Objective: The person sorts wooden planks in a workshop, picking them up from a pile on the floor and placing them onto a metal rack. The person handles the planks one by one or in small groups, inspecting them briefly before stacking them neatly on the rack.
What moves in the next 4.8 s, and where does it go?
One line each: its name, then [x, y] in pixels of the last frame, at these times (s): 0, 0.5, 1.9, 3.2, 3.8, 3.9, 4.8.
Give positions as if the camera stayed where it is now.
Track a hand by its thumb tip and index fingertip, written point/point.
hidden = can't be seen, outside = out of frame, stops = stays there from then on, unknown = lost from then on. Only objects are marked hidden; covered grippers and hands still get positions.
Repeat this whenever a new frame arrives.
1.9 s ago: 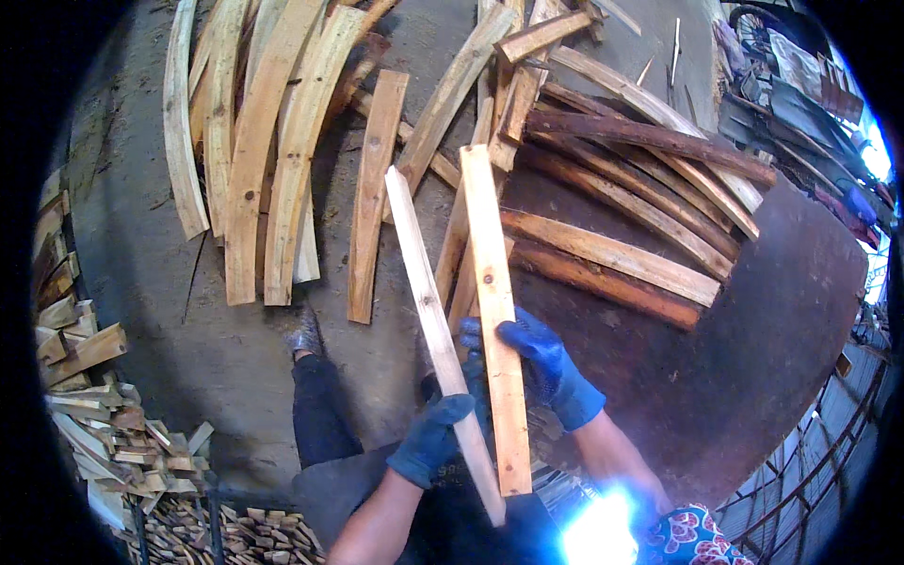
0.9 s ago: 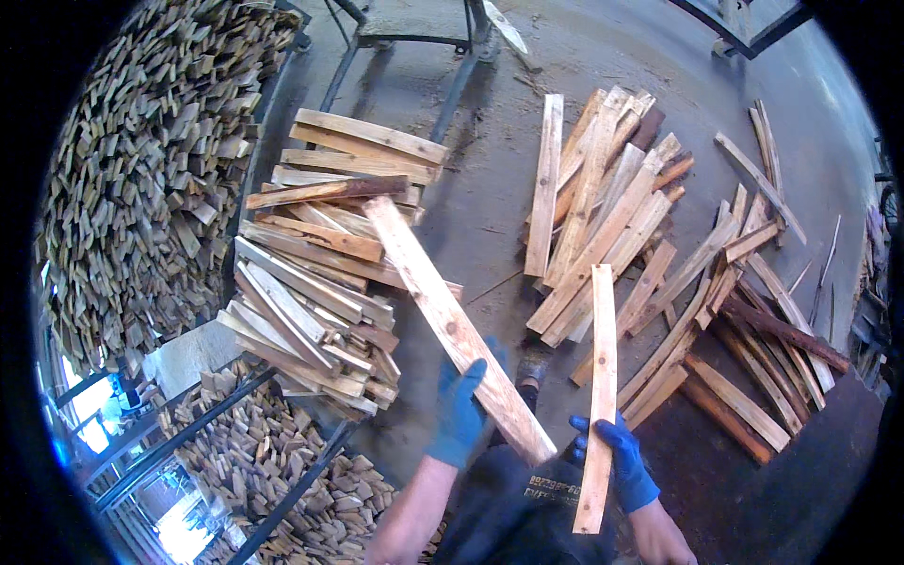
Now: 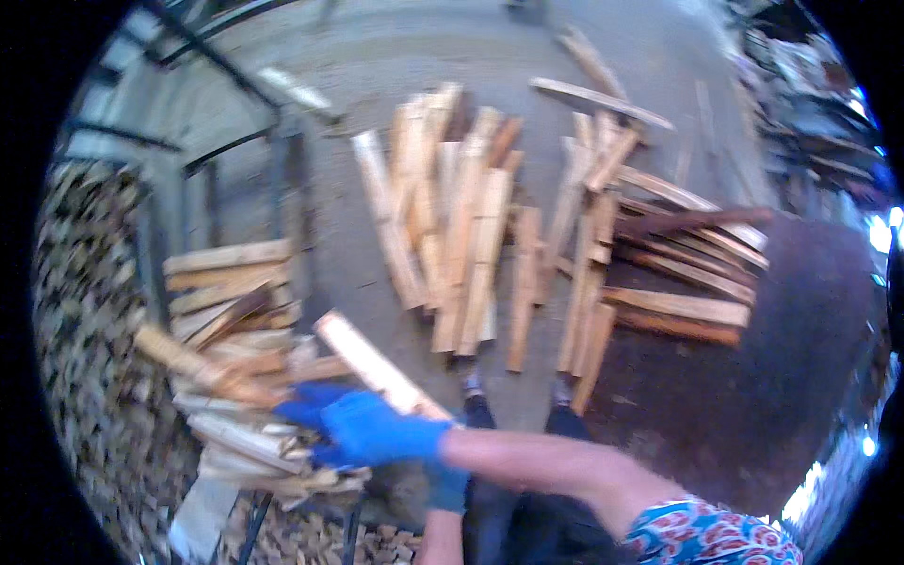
wide pale knotted plank: [395, 384] [390, 295] [508, 270] [469, 246] stops
narrow pale plank: [205, 370] [248, 357] stops
pale plank with rough bark edge: hidden hidden hidden [503, 377] [496, 360] [498, 361] [510, 346]
thin dark bark strip: hidden hidden hidden [551, 349] [554, 361] [564, 364] hidden
left hand: [449, 431]/[438, 412] [437, 329]/[413, 312] [563, 392]/[550, 386] [536, 449]/[528, 446] [531, 411]/[509, 400] [532, 410]/[512, 399] [550, 399]/[532, 385]
right hand: [319, 449]/[287, 399] [601, 387]/[601, 371] [627, 278]/[603, 258] [558, 392]/[562, 379] [545, 358]/[551, 350] [552, 365]/[557, 356] [591, 310]/[599, 299]

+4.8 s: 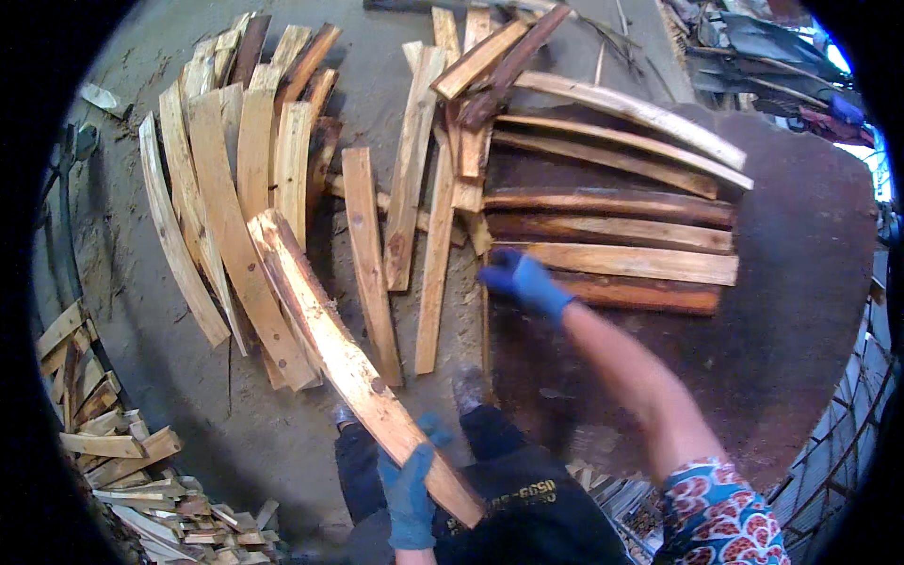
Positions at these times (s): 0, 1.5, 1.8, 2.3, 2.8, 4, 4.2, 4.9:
pale plank with rough bark edge: [350, 370] [312, 367] [322, 358] [340, 367] [281, 422] [258, 394] [266, 390] [272, 407]
long slim tan plank: [436, 254] [93, 427] [80, 427] stops
long brownish plank: [134, 459] [134, 459] [134, 459] [119, 471] [112, 487] stops
greyish plank with dark knot: [411, 167] [411, 167] [411, 167] [411, 167] [411, 167] [411, 167] [409, 162] [347, 272]
left hand: [428, 448]/[404, 418] [422, 443]/[405, 415] [431, 435]/[408, 406] [441, 463]/[420, 437] [382, 469]/[367, 445] [374, 463]/[353, 429] [382, 473]/[370, 435] [344, 461]/[336, 429]
right hand: [481, 276]/[493, 255] [123, 457]/[89, 407] [199, 432]/[185, 392] [168, 474]/[165, 449] [302, 362]/[289, 329] [364, 285]/[376, 264] [387, 266]/[414, 245] [381, 403]/[387, 387]

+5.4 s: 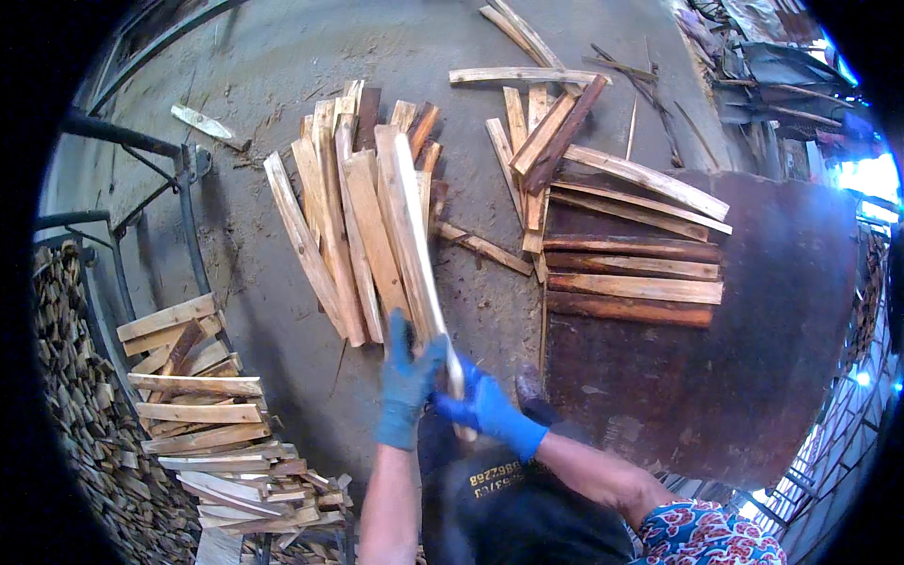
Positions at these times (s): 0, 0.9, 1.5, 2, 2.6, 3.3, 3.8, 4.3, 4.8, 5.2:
greyish plank with dark knot: [428, 282] [325, 223] stops
narrow bark-sided plank: [633, 247] [633, 247] [636, 261] [566, 331] [564, 346] [553, 355] [496, 363] [408, 397] [236, 488] [217, 331]
tan plank with brown bark edges: [633, 266] [633, 266] [633, 266] [633, 266] [628, 299] [559, 373] [517, 370] [440, 393] [251, 473] hidden
left hand: [438, 341]/[401, 314] [488, 331]/[470, 314] [535, 352]/[516, 344] [583, 342]/[582, 338] [579, 356]/[582, 353] [580, 371]/[577, 366] [530, 400]/[545, 377] [507, 449]/[482, 422] [273, 481]/[270, 476] [397, 375]/[380, 364]
right hand: [431, 396]/[442, 359] [670, 281]/[667, 257] [652, 276]/[654, 272] [651, 292]/[647, 267] [673, 316]/[673, 301] [654, 366]/[649, 338] [676, 334]/[659, 319] [687, 291]/[670, 274] [689, 293]/[674, 275] [695, 299]/[689, 280]

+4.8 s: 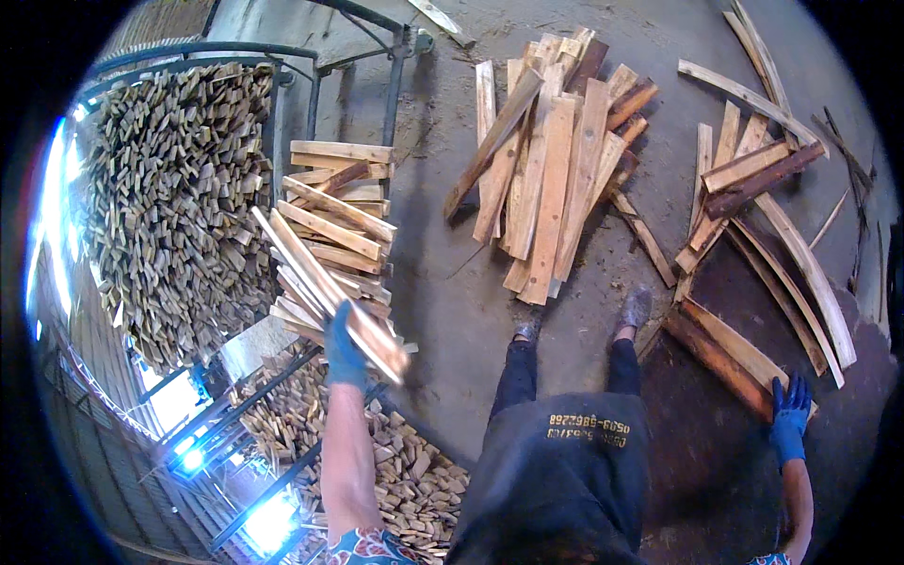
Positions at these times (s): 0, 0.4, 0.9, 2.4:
narrow bark-sided plank: [316, 299] [375, 178] stops
broad pale plank with reddish edge: [746, 353] [746, 353] [745, 353] [648, 286]
orange-brown bark slab: [727, 370] [727, 370] [727, 370] [623, 278]
left hand: [347, 307]/[349, 303] [500, 287]/[494, 271] [700, 438]/[696, 431] [649, 358]/[645, 342]
right hand: [779, 407]/[780, 379] [778, 417]/[786, 394] [751, 436]/[762, 394] [707, 421]/[710, 393]

